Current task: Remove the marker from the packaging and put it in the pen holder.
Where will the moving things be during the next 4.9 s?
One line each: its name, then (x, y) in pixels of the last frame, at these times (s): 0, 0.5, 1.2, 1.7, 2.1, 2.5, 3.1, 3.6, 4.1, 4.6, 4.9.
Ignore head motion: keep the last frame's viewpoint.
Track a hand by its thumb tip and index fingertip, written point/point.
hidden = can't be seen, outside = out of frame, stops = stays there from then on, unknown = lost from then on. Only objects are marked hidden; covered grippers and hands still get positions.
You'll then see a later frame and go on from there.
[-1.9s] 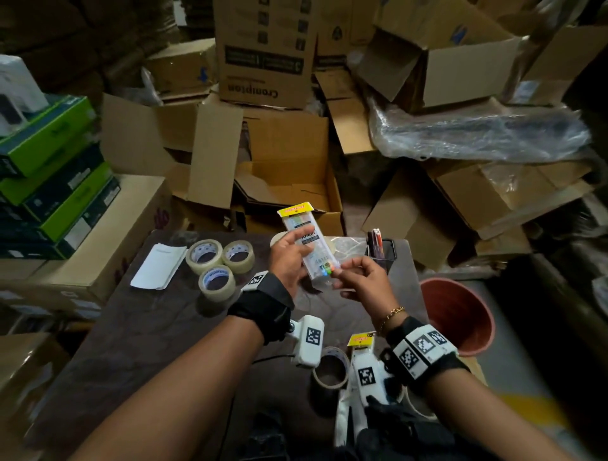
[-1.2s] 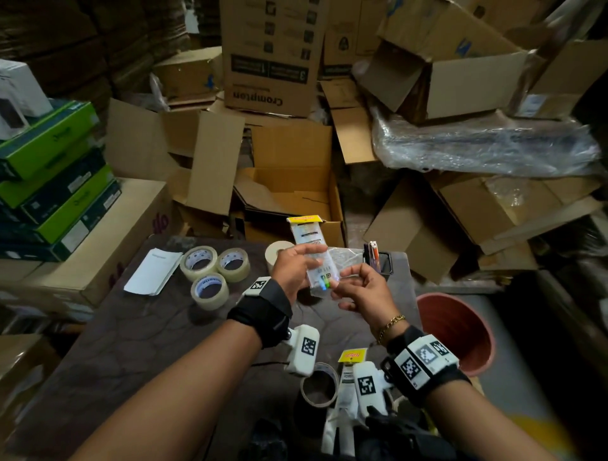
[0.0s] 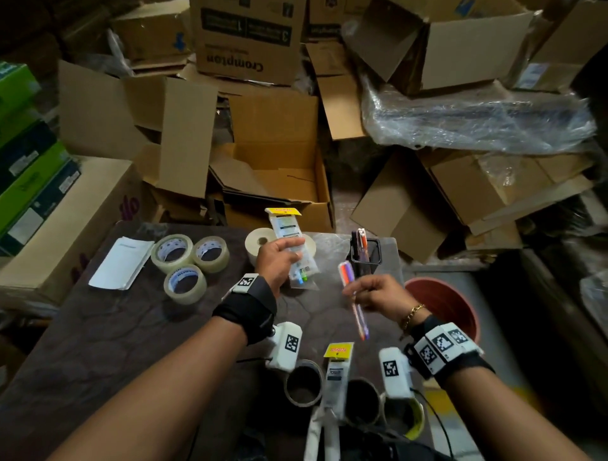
clear marker packet with yellow header: (291, 247) (295, 278) (308, 242) (301, 243) (306, 246) (310, 249) (315, 251) (311, 270) (306, 293) (325, 295) (316, 321)
orange and purple markers: (353, 299) (373, 227) (360, 246) stops
blue and green markers: (300, 275) (293, 307) (321, 271) (320, 277) (323, 289) (325, 302) (333, 317) (379, 277) (379, 222) (375, 243) (375, 243)
left hand: (300, 258)/(306, 241) (296, 290)/(305, 274) (314, 255)/(321, 240) (308, 248)/(313, 232) (314, 256)/(320, 239) (318, 264)/(325, 247) (321, 265)/(327, 250) (313, 281)/(320, 266) (308, 303)/(314, 293) (324, 305)/(332, 296) (312, 336)/(324, 327)
right hand: (355, 298)/(345, 294) (373, 244)/(365, 231) (332, 288)/(330, 283) (323, 294)/(327, 290) (323, 292)/(321, 287) (321, 300)/(315, 292) (327, 306)/(319, 295) (378, 279)/(371, 268) (377, 233)/(370, 225) (403, 269)/(397, 263) (379, 330)/(377, 325)

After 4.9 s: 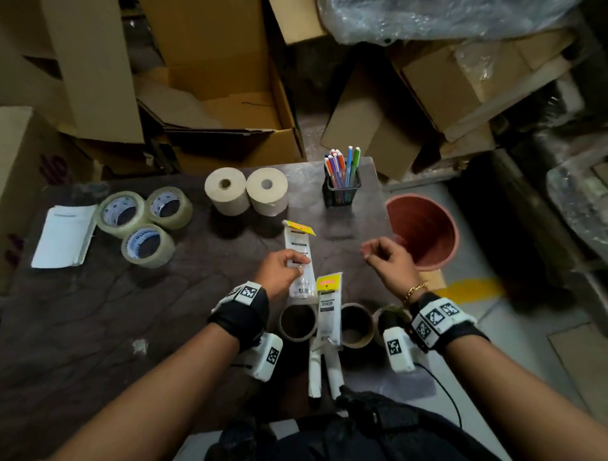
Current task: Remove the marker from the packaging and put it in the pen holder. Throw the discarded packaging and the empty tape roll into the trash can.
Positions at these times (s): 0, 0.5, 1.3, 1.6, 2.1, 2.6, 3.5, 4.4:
clear marker packet with yellow header: (300, 259) (297, 301) (296, 327) (298, 337) (297, 324) (349, 241) (388, 233) (387, 241)
empty clear packet with yellow header: (329, 311) (329, 314) (282, 352) (285, 358) (277, 354) (343, 276) (423, 221) (419, 252)
white paper tube: (314, 371) (314, 371) (314, 371) (314, 371) (303, 366) (364, 293) (436, 225) (430, 245)
white paper tube: (334, 373) (334, 373) (331, 370) (329, 363) (318, 377) (381, 296) (446, 228) (436, 253)
left hand: (299, 275)/(310, 264) (279, 339)/(290, 330) (268, 375)/(282, 383) (285, 389)/(287, 373) (302, 388)/(297, 373) (364, 313)/(359, 303) (446, 234)/(440, 227) (396, 280)/(386, 265)
right hand: (366, 256)/(364, 252) (334, 335)/(329, 328) (330, 384)/(326, 375) (321, 392)/(319, 373) (312, 397)/(318, 393) (369, 321)/(374, 294) (445, 241)/(438, 224) (420, 282)/(420, 264)

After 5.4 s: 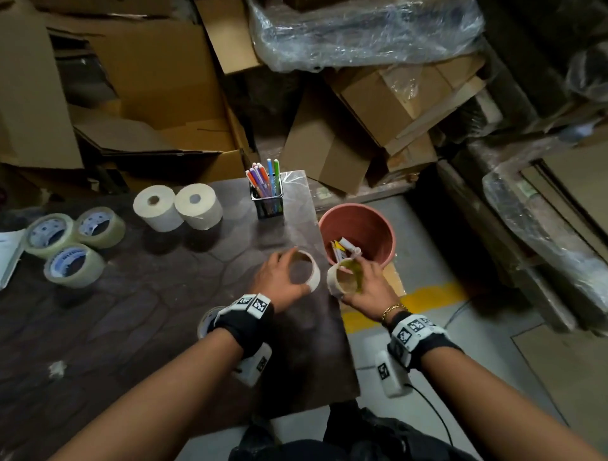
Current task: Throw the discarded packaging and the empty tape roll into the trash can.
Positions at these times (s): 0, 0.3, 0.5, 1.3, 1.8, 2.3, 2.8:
empty tape roll, white printed core: (211, 323) (211, 323) (211, 323) (211, 323) (211, 323) (229, 318) (363, 239)
empty brown tape roll: (303, 272) (344, 231) (352, 228) (342, 255) stops
empty tape roll, yellow core: (345, 278) (384, 237) (379, 234) (359, 258) (359, 258) (359, 258) hidden
left hand: (310, 288)/(295, 248) (356, 240)/(339, 207) (365, 232)/(348, 203) (338, 236)/(331, 219) (218, 301)/(208, 283) (194, 327)/(182, 304) (332, 261)/(321, 234)
right hand: (336, 295)/(354, 256) (380, 245)/(397, 219) (378, 237)/(390, 211) (369, 239)/(368, 221) (243, 316)/(244, 283) (224, 341)/(224, 291) (354, 253)/(368, 224)

